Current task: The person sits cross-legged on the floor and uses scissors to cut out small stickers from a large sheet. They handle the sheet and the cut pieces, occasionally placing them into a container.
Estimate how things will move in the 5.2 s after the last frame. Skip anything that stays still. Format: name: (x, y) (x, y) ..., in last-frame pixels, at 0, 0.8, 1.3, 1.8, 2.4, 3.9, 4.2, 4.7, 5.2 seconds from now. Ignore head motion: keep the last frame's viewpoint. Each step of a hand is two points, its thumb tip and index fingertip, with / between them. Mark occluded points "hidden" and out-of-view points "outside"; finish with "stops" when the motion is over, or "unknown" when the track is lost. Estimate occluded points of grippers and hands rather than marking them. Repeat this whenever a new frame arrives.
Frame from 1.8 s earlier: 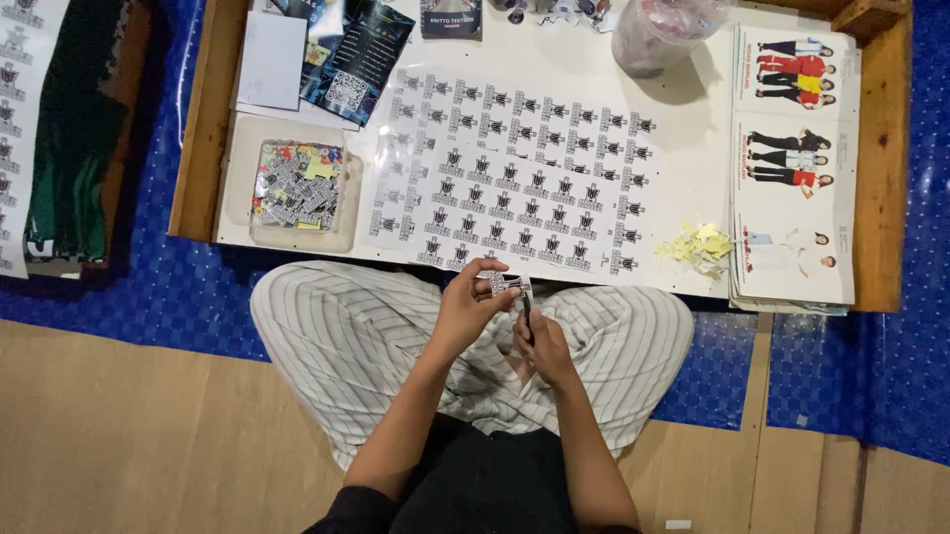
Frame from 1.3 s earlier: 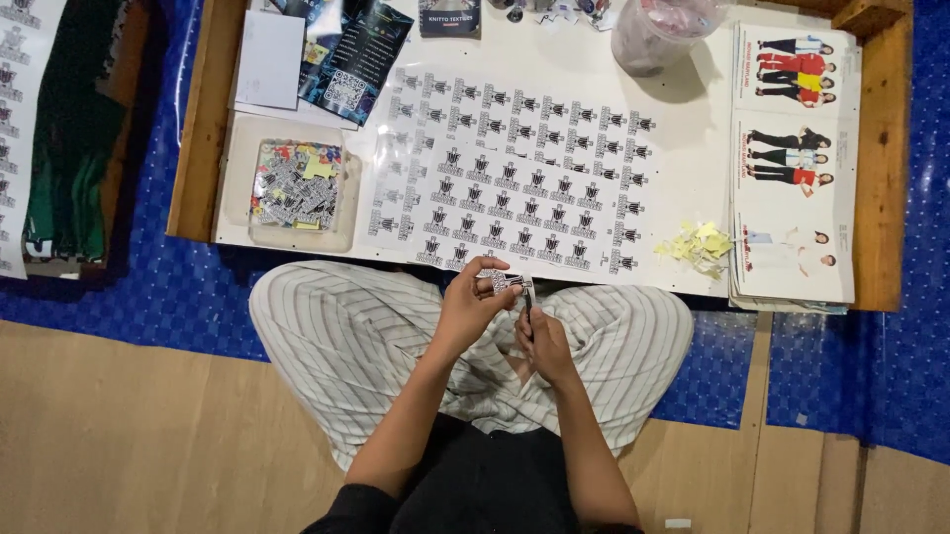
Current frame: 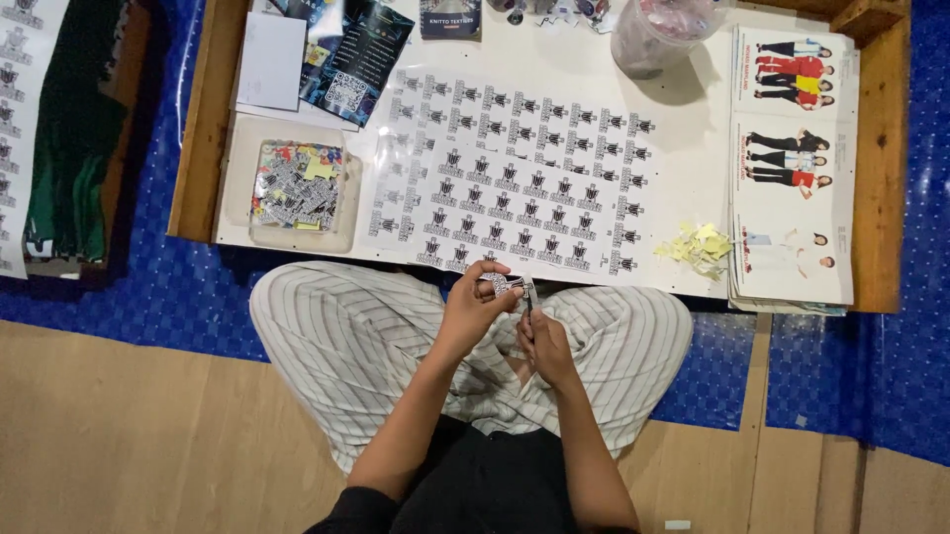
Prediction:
small black scissors: (527, 311) (536, 330) (536, 332) (536, 333) (537, 333) (544, 312) stops
small cut-out logo sticker: (508, 286) (534, 310) (539, 309) (539, 309) (537, 311) (526, 312) stops
left hand: (523, 293)/(511, 273) (527, 303)/(524, 305) (533, 298)/(530, 296) (531, 298)/(530, 292) (532, 297)/(530, 291) (524, 297)/(526, 292) stops
right hand: (540, 306)/(528, 341) (551, 306)/(539, 338) (544, 306)/(539, 336) (549, 304)/(537, 340) (549, 304)/(538, 352) (550, 306)/(552, 346) (553, 303)/(560, 344) stops

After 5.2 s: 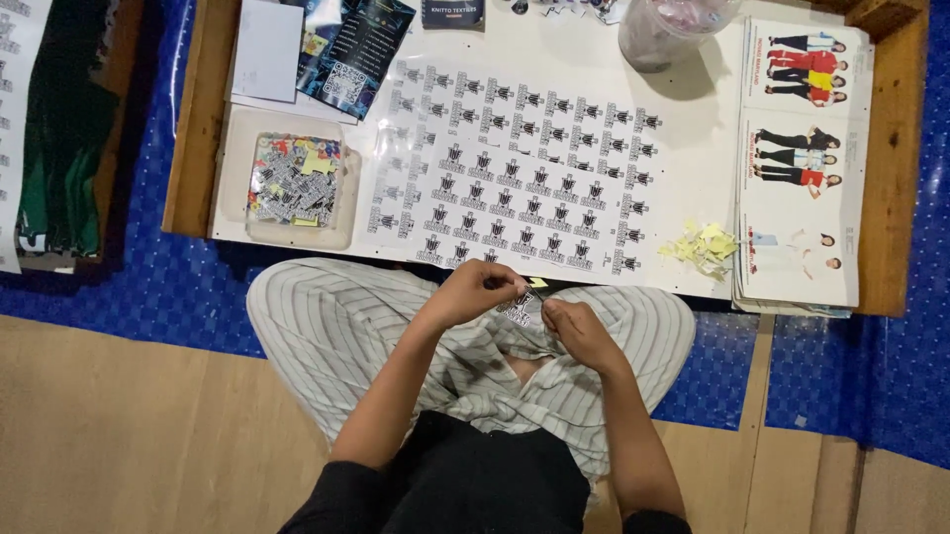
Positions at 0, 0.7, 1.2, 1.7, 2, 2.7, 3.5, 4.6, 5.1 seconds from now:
small black scissors: (545, 304) (538, 308) (538, 306) (541, 304) (543, 304) (539, 301) (541, 285) stops
small cut-out logo sticker: (522, 307) (517, 298) (518, 297) (516, 298) (515, 297) (514, 292) (511, 273) (514, 266) (515, 263)
left hand: (515, 292)/(523, 290) (530, 285)/(531, 282) (528, 289)/(531, 285) (527, 291)/(529, 287) (525, 292)/(529, 287) (528, 287)/(530, 283) (527, 276)/(528, 271) (526, 272)/(528, 266) (530, 269)/(519, 246)
right hand: (550, 298)/(556, 335) (550, 296)/(534, 330) (550, 298)/(537, 334) (555, 299)/(546, 339) (550, 300)/(549, 341) (549, 296)/(547, 338) (548, 285)/(549, 325) (549, 280)/(552, 316) (551, 282)/(538, 319)

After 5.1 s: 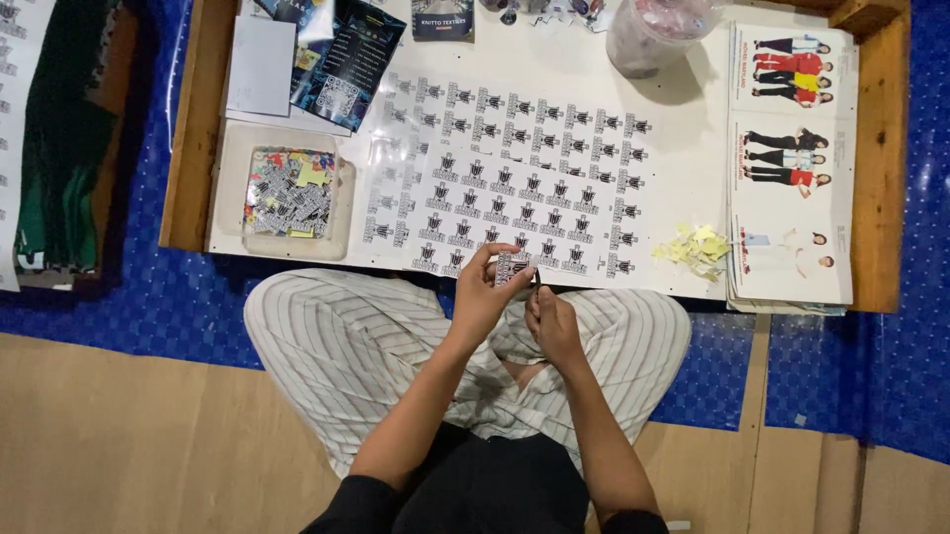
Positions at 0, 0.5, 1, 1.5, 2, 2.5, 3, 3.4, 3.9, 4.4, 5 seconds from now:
small cut-out logo sticker: (512, 268) (508, 270) (508, 267) (515, 248) (520, 245) (522, 246) (526, 248) (527, 249) (526, 249) (527, 249) (527, 259)
left hand: (527, 273)/(515, 251) (525, 277)/(511, 259) (524, 278)/(517, 261) (521, 261)/(495, 239) (531, 268)/(527, 252) (533, 269)/(526, 249) (529, 273)/(529, 250) (529, 276)/(529, 254) (529, 277)/(528, 254) (533, 277)/(530, 254) (535, 282)/(536, 251)
right hand: (548, 287)/(536, 324) (547, 288)/(546, 327) (552, 289)/(557, 330) (550, 283)/(543, 321) (550, 283)/(534, 321) (548, 284)/(540, 325) stops

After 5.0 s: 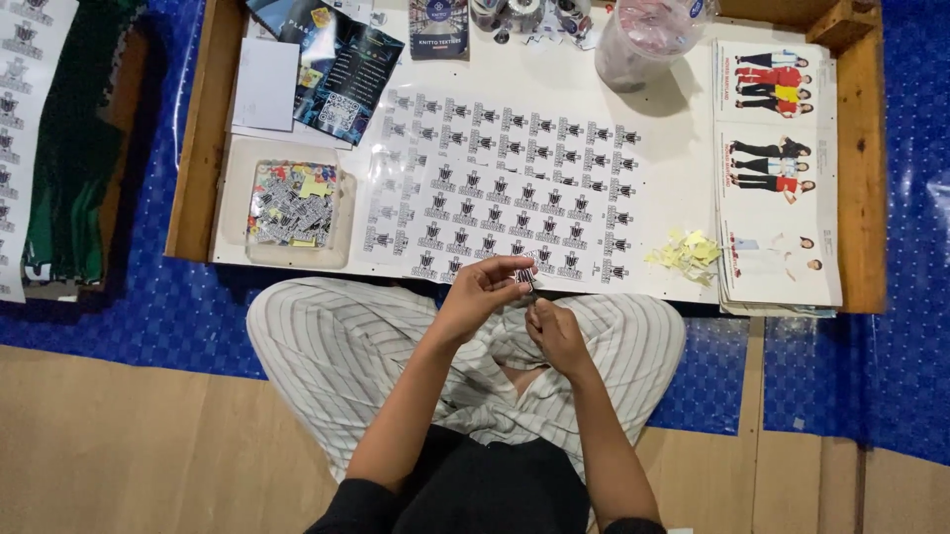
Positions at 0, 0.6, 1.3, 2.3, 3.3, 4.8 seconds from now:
small black scissors: (533, 298) (540, 297) (538, 299) (534, 293) (565, 255) (616, 284)
small cut-out logo sticker: (522, 270) (521, 272) (520, 284) (514, 277) (305, 217) hidden
left hand: (531, 292)/(531, 263) (531, 285)/(528, 249) (530, 282)/(514, 273) (528, 275)/(516, 266) (304, 213)/(288, 199) (484, 286)/(483, 289)
right hand: (545, 295)/(541, 337) (552, 292)/(542, 329) (550, 292)/(540, 330) (547, 282)/(540, 316) (557, 254)/(554, 273) (613, 282)/(601, 283)

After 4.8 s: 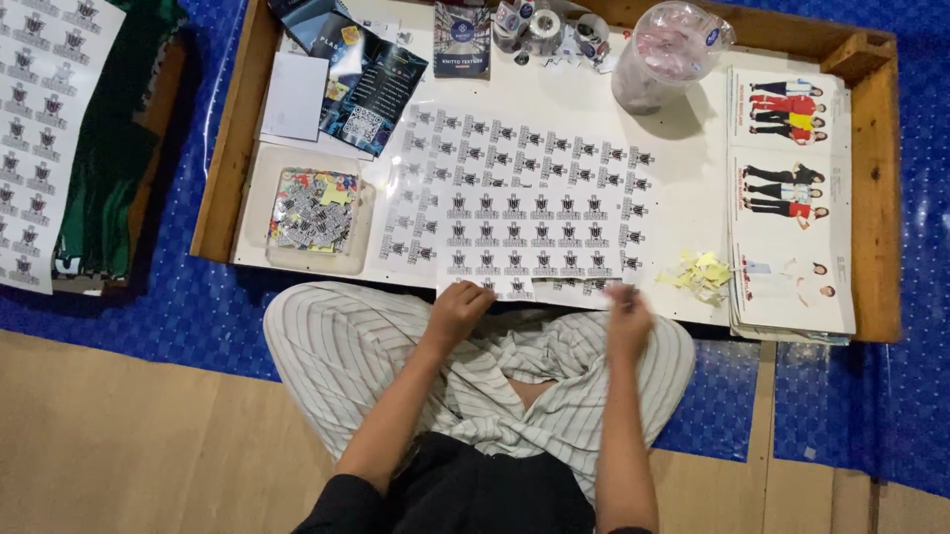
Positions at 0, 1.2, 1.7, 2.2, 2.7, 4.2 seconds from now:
small black scissors: (623, 298) (557, 301) (525, 329) (532, 316) (535, 320) (524, 334)
left hand: (493, 294)/(492, 297) (471, 296)/(463, 281) (477, 294)/(470, 278) (486, 300)/(479, 284) (486, 306)/(478, 286) (493, 302)/(487, 258)
right hand: (620, 296)/(608, 297) (567, 306)/(543, 313) (532, 313)/(512, 335) (539, 306)/(526, 333) (540, 301)/(527, 325) (530, 311)/(509, 338)

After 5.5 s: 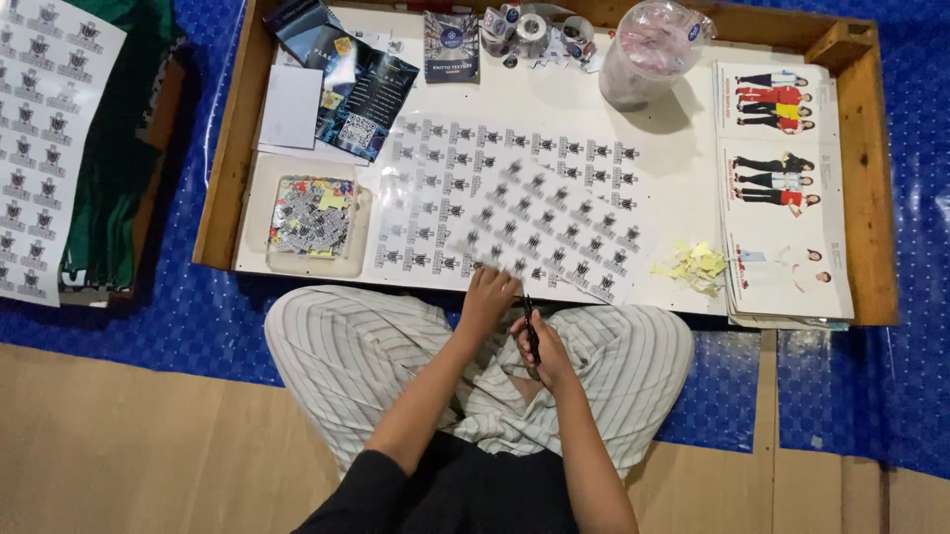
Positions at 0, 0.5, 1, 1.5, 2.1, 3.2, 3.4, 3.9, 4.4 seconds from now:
small black scissors: (531, 329) (530, 328) (524, 331) (492, 302) (496, 290) (493, 282) stops
partly cut logo sticker sheet: (545, 228) (505, 233) (479, 240) (511, 260) (524, 255) stops
left hand: (514, 298)/(514, 282) (456, 265)/(461, 262) (442, 264)/(433, 245) (459, 270)/(452, 244) (472, 281)/(466, 256) stops
right hand: (538, 309)/(514, 330) (538, 307)/(512, 328) (527, 310)/(509, 346) (494, 285)/(483, 315) (499, 274)/(486, 298) (492, 269)/(488, 294) stops

